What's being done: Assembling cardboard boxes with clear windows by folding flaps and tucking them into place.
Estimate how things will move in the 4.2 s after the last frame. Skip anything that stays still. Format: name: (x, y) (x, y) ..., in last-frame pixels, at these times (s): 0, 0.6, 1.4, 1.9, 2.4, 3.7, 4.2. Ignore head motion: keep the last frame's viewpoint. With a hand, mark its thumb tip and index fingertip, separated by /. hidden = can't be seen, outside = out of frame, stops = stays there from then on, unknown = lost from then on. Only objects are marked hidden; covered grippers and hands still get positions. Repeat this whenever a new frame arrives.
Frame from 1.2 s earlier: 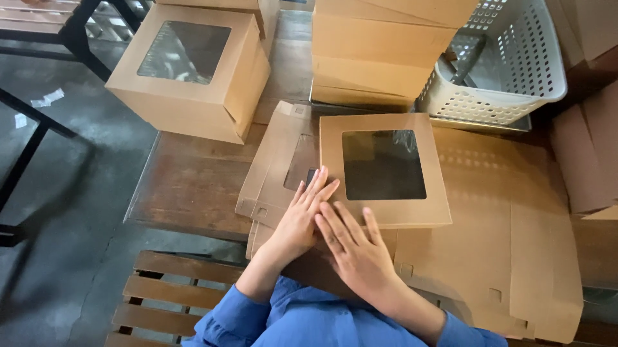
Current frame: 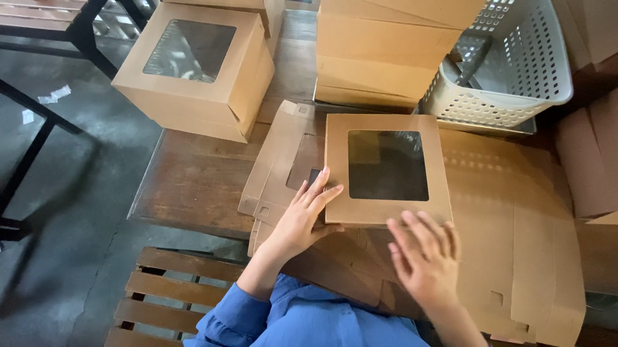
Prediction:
brown cardboard box with clear window: (386, 173) (388, 176) (379, 176) (375, 175) (376, 175) (384, 185) (394, 188)
left hand: (341, 228)/(341, 189) (316, 216)/(339, 202) (346, 230)/(363, 216) (317, 213)/(320, 200) (320, 218)/(319, 198) (359, 258)/(335, 209) (373, 268)/(344, 199)
right hand: (392, 241)/(392, 220) (430, 238)/(436, 238) (420, 239)/(418, 240) (377, 225)/(369, 222) (329, 212)/(320, 203) (446, 161)/(447, 155) (475, 195)/(465, 198)

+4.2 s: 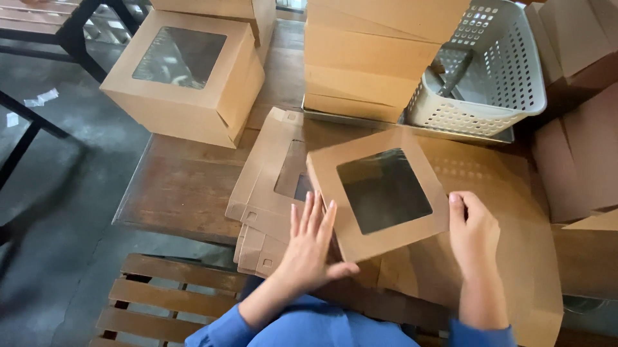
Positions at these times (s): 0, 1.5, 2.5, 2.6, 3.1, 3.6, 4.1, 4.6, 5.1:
brown cardboard box with clear window: (380, 193) (373, 193) (374, 198) (373, 199) (372, 200) (373, 198) (370, 197) (344, 193) (349, 191)
left hand: (360, 271)/(332, 203) (312, 221)/(322, 207) (288, 194)/(293, 182) (288, 190)/(292, 175) (303, 189)/(293, 164) (357, 267)/(351, 231) (343, 259)/(348, 243) (349, 300)/(323, 212) (361, 260)/(350, 226)
right hand: (458, 199)/(449, 203) (335, 234)/(318, 219) (377, 274)/(379, 264) (369, 276)/(368, 266) (356, 272)/(350, 263) (362, 263)/(353, 258) (433, 241)/(433, 237) (360, 281)/(350, 269) (395, 228)/(391, 220)

